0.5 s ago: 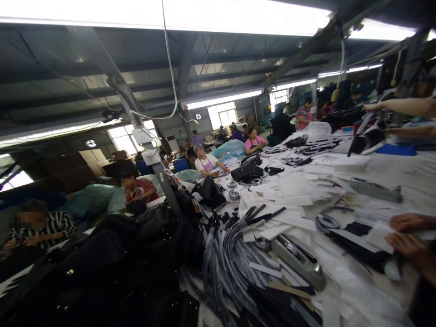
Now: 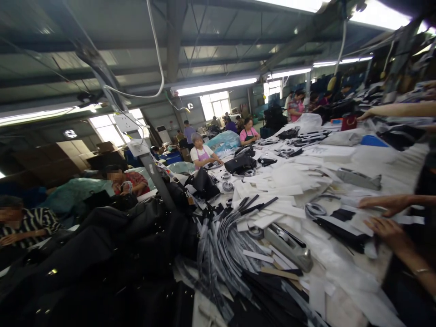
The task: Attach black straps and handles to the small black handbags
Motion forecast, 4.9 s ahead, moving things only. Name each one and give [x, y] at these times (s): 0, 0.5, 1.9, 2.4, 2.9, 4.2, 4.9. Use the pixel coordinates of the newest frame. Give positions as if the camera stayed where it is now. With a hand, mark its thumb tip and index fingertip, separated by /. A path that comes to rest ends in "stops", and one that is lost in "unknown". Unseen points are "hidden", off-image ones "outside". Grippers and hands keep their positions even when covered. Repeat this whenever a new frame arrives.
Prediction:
white-handled hand tool: [210, 325] [210, 325] [210, 325] [210, 325] [210, 325] [211, 326] outside
right hand: [371, 234]/[367, 224] [282, 325]/[275, 311] outside outside outside [218, 323]/[218, 316] unknown

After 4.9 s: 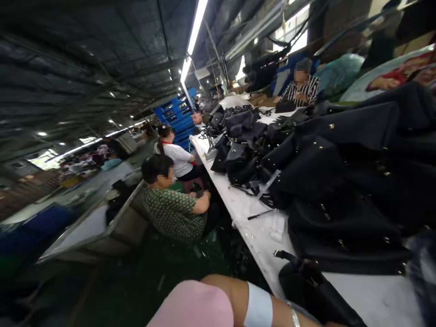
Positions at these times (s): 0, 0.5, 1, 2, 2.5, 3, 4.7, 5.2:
small black handbag: outside [338, 319] [336, 317] [339, 316] outside outside hidden hidden

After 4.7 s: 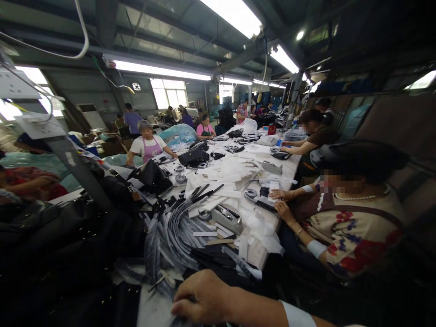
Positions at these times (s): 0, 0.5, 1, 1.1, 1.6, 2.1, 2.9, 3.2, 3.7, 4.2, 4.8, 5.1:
right hand: [172, 319]/[176, 315] [163, 318]/[171, 311] outside outside outside outside outside outside outside outside outside outside

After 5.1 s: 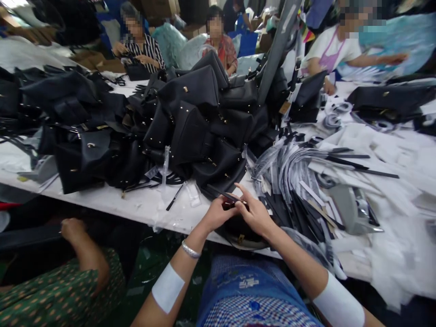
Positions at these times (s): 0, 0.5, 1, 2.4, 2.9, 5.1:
small black handbag: [242, 231] [237, 234] [247, 233] [268, 245] [264, 244] [233, 231]
black strap with plastic sleeve: [262, 218] [271, 220] [276, 192] [287, 209] [280, 210] [222, 215]
left hand: [243, 211]/[241, 201] [245, 205]/[245, 205] [251, 210]/[251, 211] [261, 214]/[261, 208] [250, 224]/[247, 206] [186, 210]/[185, 212]
right hand: [236, 202]/[236, 186] [238, 186]/[228, 191] [369, 169]/[348, 172] [271, 214]/[265, 215] [341, 195]/[327, 194] [241, 216]/[234, 211]

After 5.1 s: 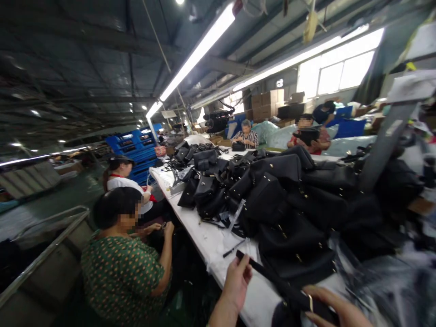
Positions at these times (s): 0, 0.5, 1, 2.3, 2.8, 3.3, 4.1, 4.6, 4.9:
small black handbag: [293, 316] outside outside hidden hidden outside outside outside [365, 324]
black strap with plastic sleeve: [283, 284] [283, 278] [334, 303] hidden hidden hidden outside [362, 299] [355, 279]
left hand: [249, 253]/[246, 256] [235, 247]/[235, 251] [305, 308]/[307, 292] unknown
right hand: [309, 304]/[299, 292] [321, 312]/[317, 304] [363, 264]/[350, 268] unknown

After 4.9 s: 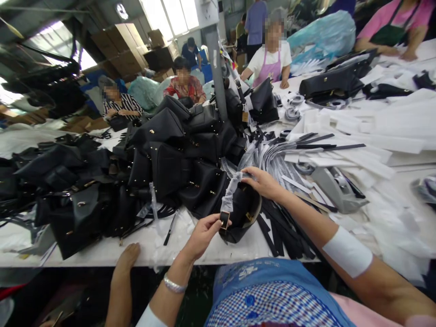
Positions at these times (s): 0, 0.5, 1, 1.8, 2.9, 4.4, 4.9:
small black handbag: [241, 214] [242, 221] [243, 226] [242, 229] hidden [241, 240] [243, 239]
black strap with plastic sleeve: [231, 192] [229, 197] [235, 200] [240, 204] hidden [188, 233] [193, 240]
right hand: [243, 180]/[240, 176] [241, 181]/[237, 178] [236, 214]/[233, 226] [232, 226]/[225, 230] unknown

